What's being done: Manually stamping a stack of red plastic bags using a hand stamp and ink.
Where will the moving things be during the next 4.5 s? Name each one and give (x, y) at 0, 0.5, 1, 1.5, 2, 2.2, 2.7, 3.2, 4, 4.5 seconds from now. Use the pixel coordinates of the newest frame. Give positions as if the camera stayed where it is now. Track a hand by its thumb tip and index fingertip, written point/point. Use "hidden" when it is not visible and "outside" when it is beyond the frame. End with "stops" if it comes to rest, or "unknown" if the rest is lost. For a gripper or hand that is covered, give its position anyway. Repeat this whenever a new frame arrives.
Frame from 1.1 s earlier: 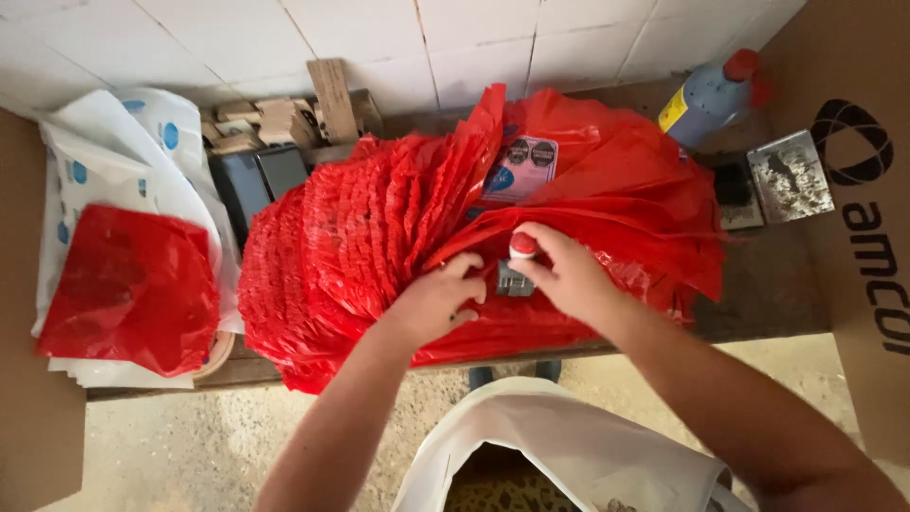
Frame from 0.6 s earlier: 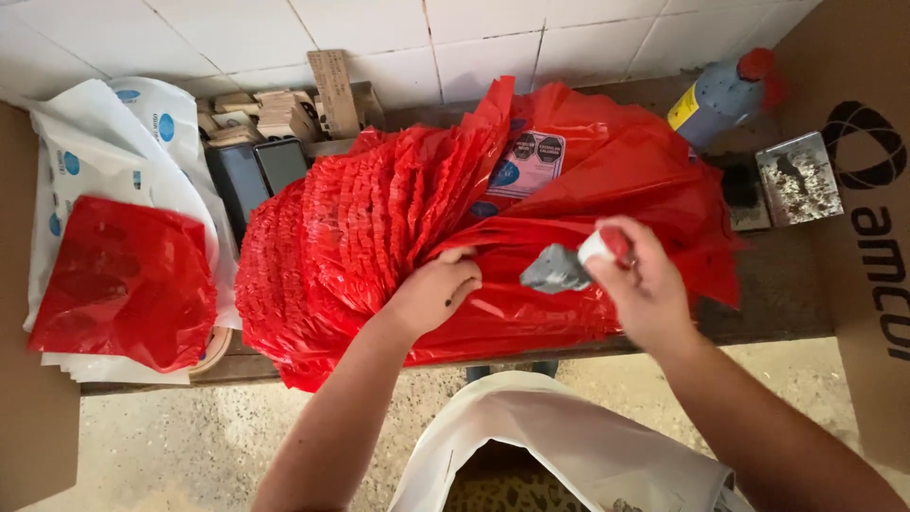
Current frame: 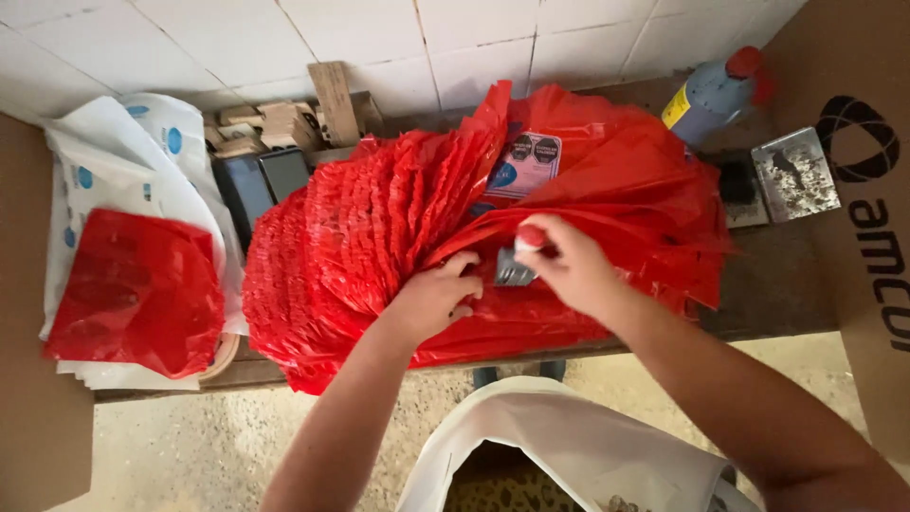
hand stamp with red and white knob: (522, 255) (560, 281) (524, 260) (810, 146) (755, 146) (757, 148) (673, 260) (607, 316) (512, 283) (547, 258)
left hand: (473, 309)/(473, 298) (472, 271)/(475, 272) (470, 272)/(468, 275) (467, 281)/(464, 290) (468, 287)/(467, 294) (465, 284)/(464, 286) (458, 309)/(478, 314) (468, 293)/(472, 300) (485, 309)/(485, 302) (475, 317)/(479, 306)
right hand: (519, 257)/(524, 224) (571, 295)/(584, 251) (521, 260)/(525, 224) (824, 157)/(858, 115) (764, 155)/(774, 118) (763, 154)/(776, 120) (705, 262)/(717, 229) (640, 308)/(637, 280) (509, 296)/(507, 262) (557, 258)/(561, 226)

